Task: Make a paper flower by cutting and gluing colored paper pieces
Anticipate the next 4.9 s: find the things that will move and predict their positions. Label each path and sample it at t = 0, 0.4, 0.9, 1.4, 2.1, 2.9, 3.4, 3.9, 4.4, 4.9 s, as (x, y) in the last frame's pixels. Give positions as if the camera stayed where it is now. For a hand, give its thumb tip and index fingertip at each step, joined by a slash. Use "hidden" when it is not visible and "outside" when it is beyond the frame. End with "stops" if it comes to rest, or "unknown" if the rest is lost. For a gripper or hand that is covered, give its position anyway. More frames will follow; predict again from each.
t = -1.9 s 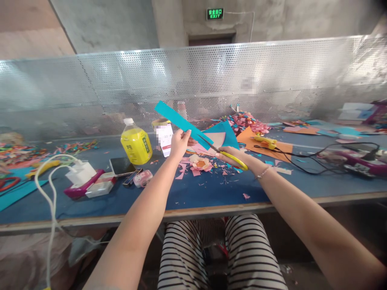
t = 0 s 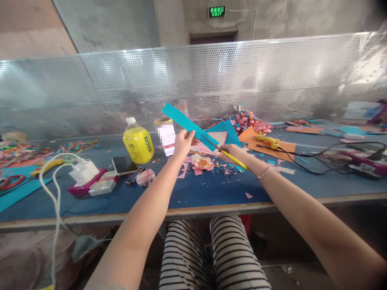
blue paper strip: (190, 126) (191, 127) (191, 127) (194, 127) (195, 128) (196, 128) (199, 130) stops
left hand: (196, 130)/(193, 135) (194, 129)/(191, 135) (195, 130)/(193, 136) (199, 132)/(195, 138) (198, 131)/(194, 136) (199, 132)/(196, 137) (202, 134)/(199, 138) (201, 134)/(199, 138) (201, 134)/(198, 138) (205, 136)/(202, 140)

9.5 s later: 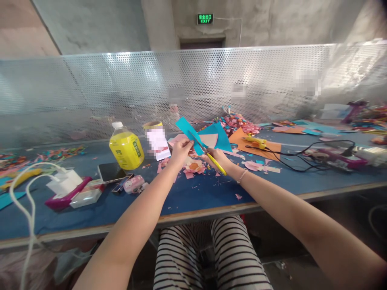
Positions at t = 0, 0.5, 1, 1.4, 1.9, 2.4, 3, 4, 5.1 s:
blue paper strip: (193, 135) (195, 136) (194, 135) (194, 136) (195, 137) (194, 137) (194, 138) (197, 140) (204, 156)

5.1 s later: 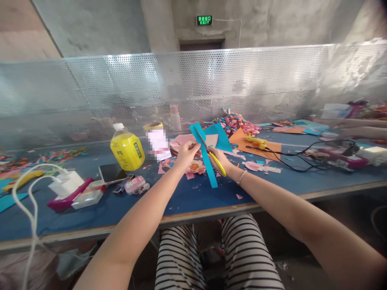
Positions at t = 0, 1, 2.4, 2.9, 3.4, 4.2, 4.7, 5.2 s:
blue paper strip: (205, 156) (201, 157) (206, 163) (206, 163) (204, 165) (203, 166) (206, 162) (196, 153)
yellow-handled scissors: (210, 153) (207, 156) (209, 153) (207, 153) (208, 152) (206, 151) (218, 147) (226, 141)
left hand: (202, 143)/(200, 145) (193, 137)/(192, 141) (200, 144)/(198, 149) (197, 144)/(196, 148) (200, 147)/(198, 151) (199, 146)/(197, 149) (210, 156)/(208, 152) (198, 150)/(200, 152)
right hand: (206, 155)/(206, 156) (202, 156)/(207, 158) (204, 154)/(207, 157) (203, 154)/(206, 157) (203, 155)/(206, 157) (203, 154)/(206, 157) (211, 147)/(217, 151) (215, 141)/(217, 144)

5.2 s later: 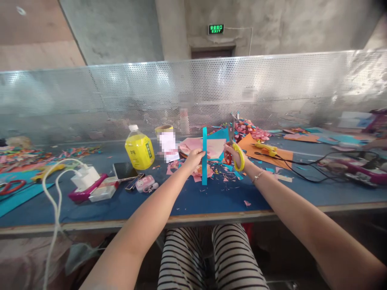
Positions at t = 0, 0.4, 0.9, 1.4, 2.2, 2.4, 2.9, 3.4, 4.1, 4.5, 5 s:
blue paper strip: (204, 156) (207, 167) (214, 155) (209, 163) (204, 176) (205, 173) (204, 152) (199, 160) (200, 160) stops
yellow-handled scissors: (235, 146) (236, 144) (242, 143) (242, 140) (230, 148) (231, 148) (228, 152) (226, 158) (223, 162) (221, 164) (220, 165)
left hand: (206, 153)/(208, 155) (211, 164)/(211, 167) (210, 159)/(206, 163) (212, 162)/(216, 154) (215, 166)/(222, 160) (212, 162)/(218, 153) (198, 152)/(199, 132) (195, 144)/(204, 138) (200, 147)/(203, 139) (204, 149)/(207, 142) (204, 148)/(207, 141)
right hand: (224, 145)/(225, 148) (222, 147)/(227, 143) (229, 144)/(236, 142) (228, 144)/(234, 141) (219, 153)/(224, 150) (220, 152)/(225, 148) (224, 155)/(226, 151) (223, 161)/(223, 155) (221, 165)/(222, 160) (219, 167)/(219, 163) (218, 167)/(220, 165)

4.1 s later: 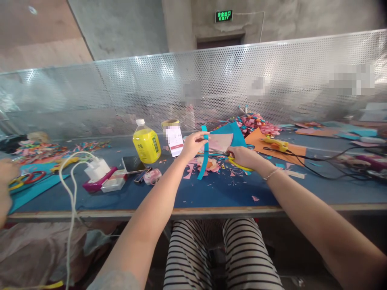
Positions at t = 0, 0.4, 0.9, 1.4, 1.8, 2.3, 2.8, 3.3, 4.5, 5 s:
blue paper strip: (206, 154) (208, 155) (208, 155) (209, 155) (207, 155) (207, 154) (207, 154) (205, 148) (201, 153) (200, 143)
yellow-handled scissors: (230, 157) (227, 158) (227, 160) (228, 159) (226, 159) (226, 158) (226, 158) (227, 160) (239, 156) (239, 156)
left hand: (206, 141)/(209, 133) (210, 143)/(213, 136) (211, 142)/(213, 135) (211, 143)/(214, 135) (211, 143)/(214, 135) (213, 142)/(215, 134) (210, 141)/(213, 134) (206, 137)/(206, 130) (199, 155)/(203, 151) (198, 145)/(202, 141)

